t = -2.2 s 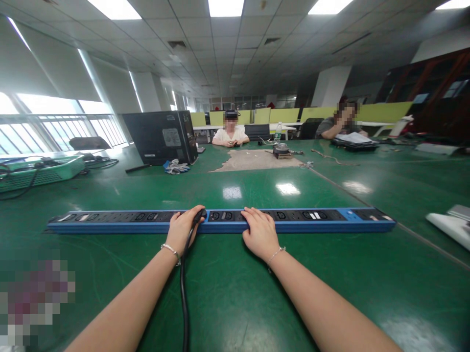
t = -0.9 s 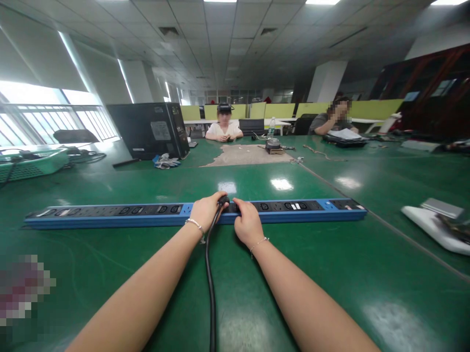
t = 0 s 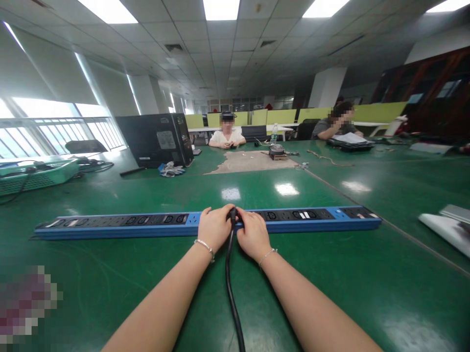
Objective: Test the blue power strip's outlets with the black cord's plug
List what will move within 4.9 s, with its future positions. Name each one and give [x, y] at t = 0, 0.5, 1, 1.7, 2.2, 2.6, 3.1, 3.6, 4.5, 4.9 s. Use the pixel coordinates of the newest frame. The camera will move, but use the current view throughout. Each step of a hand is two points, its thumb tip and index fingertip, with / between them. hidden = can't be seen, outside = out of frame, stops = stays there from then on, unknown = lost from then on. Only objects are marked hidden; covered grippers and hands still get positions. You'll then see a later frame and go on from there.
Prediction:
black power cord plug: [233, 214] [230, 212] [233, 215] [233, 216] [253, 202] [285, 207] [289, 209] [287, 213] [289, 214] [338, 204]
left hand: [232, 216]/[234, 207] [235, 214]/[232, 206] [231, 218]/[235, 209] [226, 221]/[227, 210] [237, 228]/[228, 210] [238, 228]/[227, 209] unknown
right hand: [242, 226]/[235, 210] [243, 228]/[234, 209] [244, 226]/[234, 214] [230, 218]/[232, 209] [249, 202]/[252, 196] [286, 203]/[286, 200] [288, 207]/[286, 204] [283, 214]/[279, 207] [282, 212]/[281, 207] [338, 201]/[333, 198]

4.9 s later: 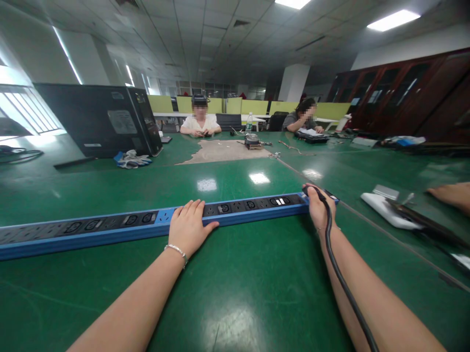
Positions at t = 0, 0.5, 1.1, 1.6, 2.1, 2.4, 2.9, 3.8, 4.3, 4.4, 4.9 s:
black power cord plug: [308, 189] [300, 194] [315, 186] [316, 192] [313, 190] [310, 193] [311, 194] [303, 192] [302, 193] stops
right hand: [309, 187]/[303, 184] [297, 193]/[292, 191] [319, 187]/[311, 184] [316, 189]/[313, 188] [311, 191]/[308, 187] [309, 193]/[304, 191] [308, 195]/[306, 190] [301, 191]/[298, 189] unknown

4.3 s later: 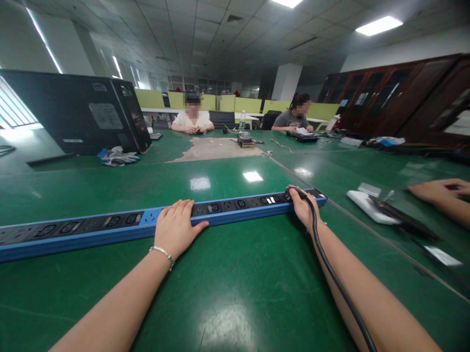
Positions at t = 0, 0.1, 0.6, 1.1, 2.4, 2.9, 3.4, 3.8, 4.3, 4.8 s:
black power cord plug: [292, 192] [292, 192] [292, 195] [292, 193] [257, 195] [257, 200] [265, 192] [213, 201] [198, 202] [202, 205]
left hand: [206, 221]/[195, 202] [206, 221]/[195, 202] [206, 221]/[194, 203] [206, 221]/[194, 202] [206, 220]/[195, 202] [206, 221]/[194, 203] [206, 221]/[195, 202] [205, 221]/[194, 201] [192, 212]/[194, 201] [196, 215]/[199, 195]

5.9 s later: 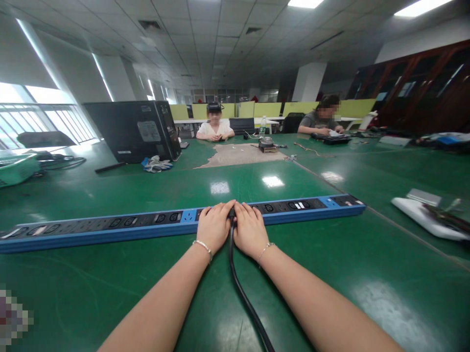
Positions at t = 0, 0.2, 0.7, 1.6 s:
black power cord plug: [232, 212] [232, 213] [197, 190] [186, 215]
left hand: [229, 216]/[234, 202] [229, 213]/[235, 204] [201, 194]/[199, 184] [189, 215]/[192, 207]

